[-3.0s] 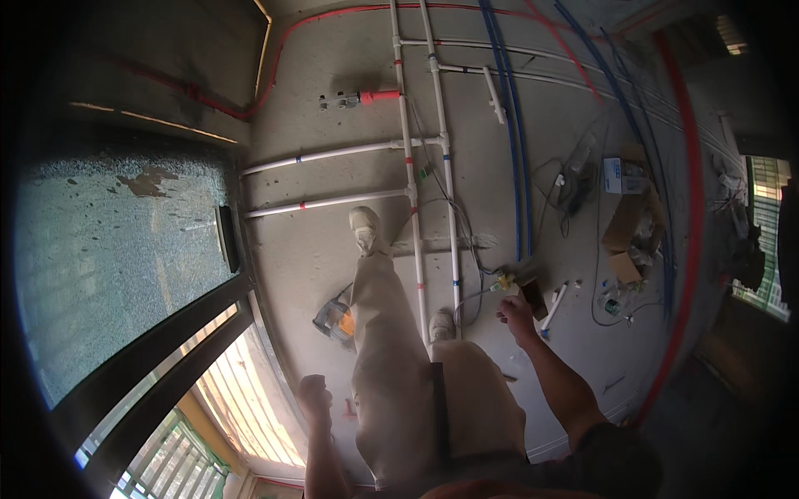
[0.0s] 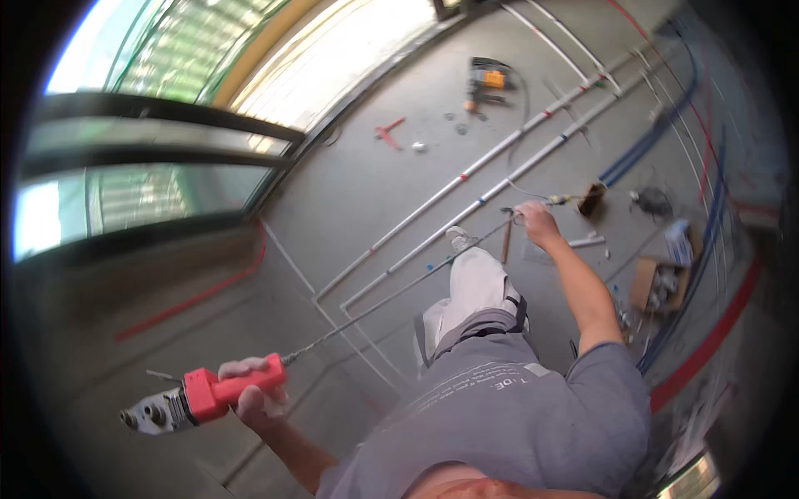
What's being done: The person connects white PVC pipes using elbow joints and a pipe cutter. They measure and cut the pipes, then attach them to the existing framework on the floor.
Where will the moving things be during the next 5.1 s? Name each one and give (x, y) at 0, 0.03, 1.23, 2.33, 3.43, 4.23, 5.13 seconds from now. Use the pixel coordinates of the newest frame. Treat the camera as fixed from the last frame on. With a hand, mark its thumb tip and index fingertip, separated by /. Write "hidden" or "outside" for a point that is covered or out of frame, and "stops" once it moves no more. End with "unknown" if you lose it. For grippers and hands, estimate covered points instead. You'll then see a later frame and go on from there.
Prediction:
red pipe welding tool with cord: (200, 397) (197, 408) (357, 310) (296, 201) (323, 247) (349, 262) (351, 268)
left hand: (259, 390)/(248, 365) (247, 397)/(237, 374) (315, 330)/(317, 328) (327, 286)/(331, 283) (321, 297)/(326, 298) (327, 291)/(330, 295) (326, 290)/(326, 293)
right hand: (520, 215)/(516, 211) (517, 217)/(514, 214) (326, 268)/(327, 263) (273, 262)/(273, 260) (307, 277)/(306, 276) (317, 283)/(318, 282) (312, 282)/(312, 279)

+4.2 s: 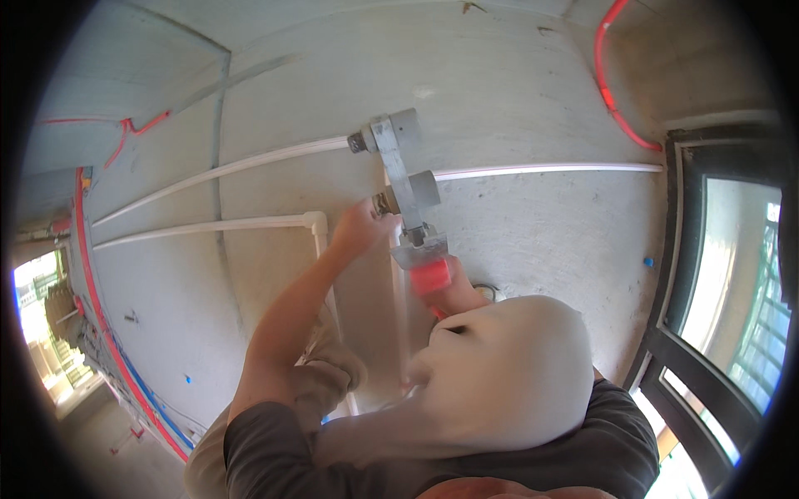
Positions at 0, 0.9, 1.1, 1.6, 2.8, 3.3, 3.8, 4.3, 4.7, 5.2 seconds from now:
red pipe welding tool with cord: (418, 237) (442, 223) (459, 213) (391, 179) (402, 253) (415, 271) (445, 250) (476, 257) (553, 274) (562, 273)
wooden-handled hammer: hidden hidden hidden hidden (272, 476) (173, 180) (448, 170) (456, 195) stops
white tee pipe fitting: hidden hidden hidden hidden hidden (115, 241) (380, 107) (401, 118) (349, 171) (285, 248)
left hand: (382, 220)/(371, 213) (388, 210)/(383, 196) (310, 252)/(298, 233) (299, 468)/(300, 474) (269, 457)/(268, 458) (88, 205)/(91, 207) (397, 84)/(389, 87) (414, 136)/(385, 129) (301, 215)/(294, 195) (289, 261)/(279, 251)
right hand: (412, 283)/(413, 279) (425, 276)/(432, 275) (438, 271)/(444, 271) (344, 303)/(350, 301) (395, 345)/(402, 338) (424, 311)/(425, 301) (420, 300)/(417, 287) (451, 302)/(449, 295) (510, 293)/(510, 295) (541, 275)/(534, 279)

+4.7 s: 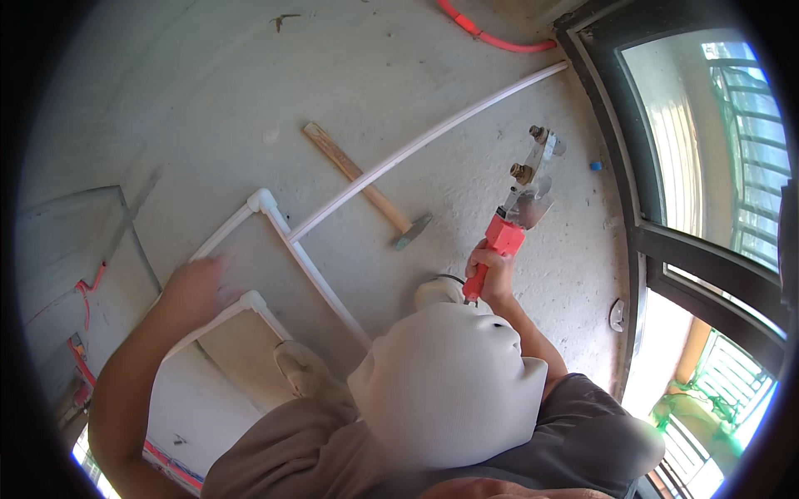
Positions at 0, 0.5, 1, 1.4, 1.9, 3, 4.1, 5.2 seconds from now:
red pipe welding tool with cord: (514, 215) (526, 204) (524, 198) (518, 198) (522, 205) (515, 206) stops
wooden-handled hammer: (372, 192) (372, 192) (372, 192) (372, 192) (372, 192) (355, 236) hidden hidden
white tee pipe fitting: (258, 224) (245, 326) (267, 342) (254, 283) (263, 297) (298, 258) hidden hidden
left hand: (235, 292)/(220, 277) (253, 336)/(242, 330) (266, 324)/(267, 322) (254, 276)/(253, 262) (261, 289)/(260, 285) (307, 226)/(304, 217) (310, 228)/(299, 221) (325, 254)/(312, 271)
right hand: (479, 255)/(480, 257) (504, 218)/(500, 225) (499, 226)/(506, 238) (483, 230)/(493, 237) (490, 227)/(496, 238) (393, 259)/(387, 242) (371, 184)/(355, 167) (373, 183)/(361, 170)

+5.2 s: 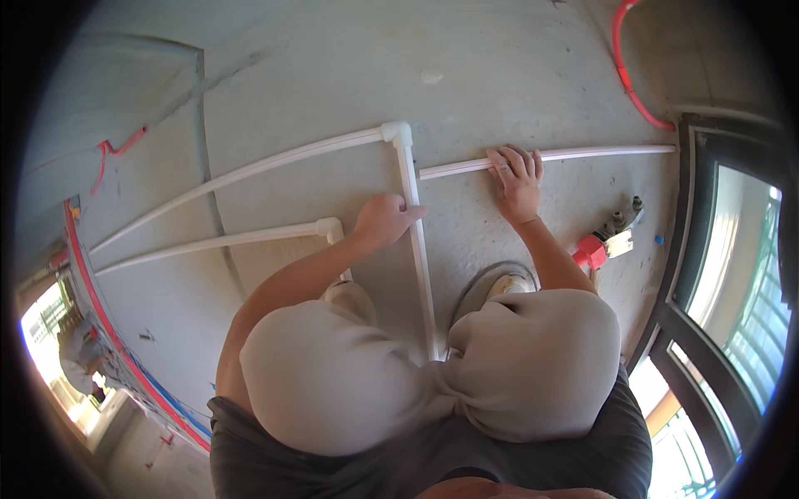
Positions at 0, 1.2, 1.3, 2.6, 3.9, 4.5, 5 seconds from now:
white tee pipe fitting: hidden (413, 177) (414, 178) (411, 168) (410, 178) (390, 175) (394, 182)
straight white pipe length: (552, 155) (551, 152) (551, 153) (550, 155) (552, 155) (564, 148) (571, 141)
left hand: (420, 212)/(397, 223) (414, 197)/(404, 159) (414, 197)/(405, 160) (406, 184)/(404, 149) (407, 196)/(404, 160) (391, 195)/(386, 160) (391, 202)/(390, 168)

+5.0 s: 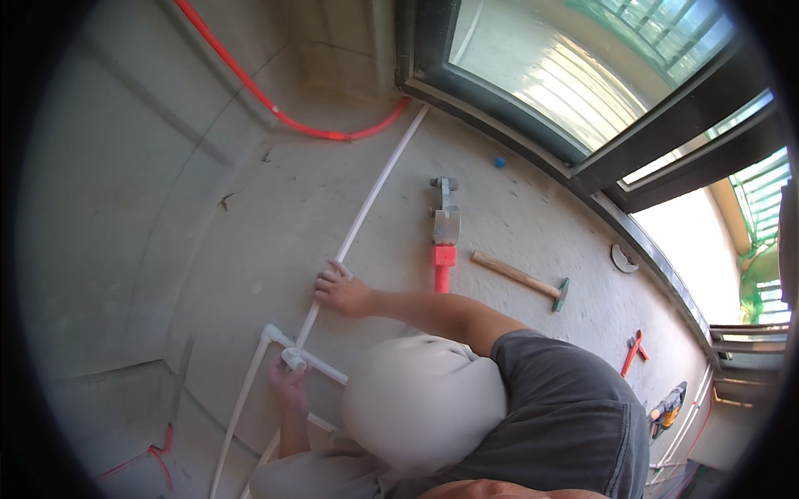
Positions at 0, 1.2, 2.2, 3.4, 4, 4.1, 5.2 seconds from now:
red pipe welding tool with cord: (446, 237) (459, 239) (399, 309) (511, 249) (403, 227) (389, 225) (342, 320)
wooden-handled hammer: (522, 278) (522, 278) (522, 278) (423, 246) (350, 239) stops
white tee pipe fitting: (293, 358) hidden (275, 360) hidden hidden hidden hidden
straight white pipe length: (360, 217) (361, 230) (340, 226) (357, 237) stops
left hand: (300, 370)/(286, 353) (317, 339)/(310, 343) (273, 331)/(278, 340) (392, 254)/(391, 240) (271, 385)/(267, 385) (278, 385)/(275, 383) (331, 330)/(338, 333)
right hand: (327, 304)/(319, 297) (440, 303)/(454, 292) (428, 346)/(430, 341) (494, 329)/(497, 322) (398, 316)/(397, 304) (379, 321)/(379, 311) (354, 396)/(354, 387)

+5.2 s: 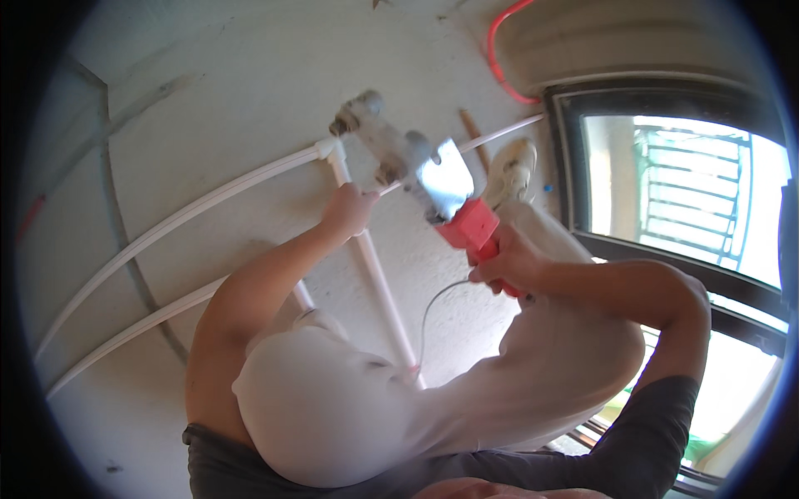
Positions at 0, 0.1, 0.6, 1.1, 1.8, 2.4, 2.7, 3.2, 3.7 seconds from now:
red pipe welding tool with cord: (447, 200) (430, 186) (468, 155) (455, 188) (350, 246) (365, 271) (365, 274) (375, 267) (399, 255)
white tee pipe fitting: hidden hidden (360, 234) (284, 241) (270, 236) (276, 224) (292, 226) (289, 234) hidden
straight white pipe length: (472, 145) (464, 147) (437, 157) (470, 150) stops
left hand: (377, 195)/(366, 203) (373, 195)/(362, 203) (383, 196)/(377, 204) (286, 222)/(288, 209) (252, 228)/(250, 218) (254, 208)/(262, 205) (275, 208)/(280, 205) (286, 211)/(286, 208) (284, 169)/(283, 152)
right hand: (473, 276)/(482, 267) (460, 259)/(468, 250) (483, 228)/(489, 219) (471, 256)/(468, 243) (373, 289)/(367, 277) (393, 310)/(382, 294) (392, 313)/(384, 300) (398, 316)/(392, 307) (408, 312)/(406, 302)

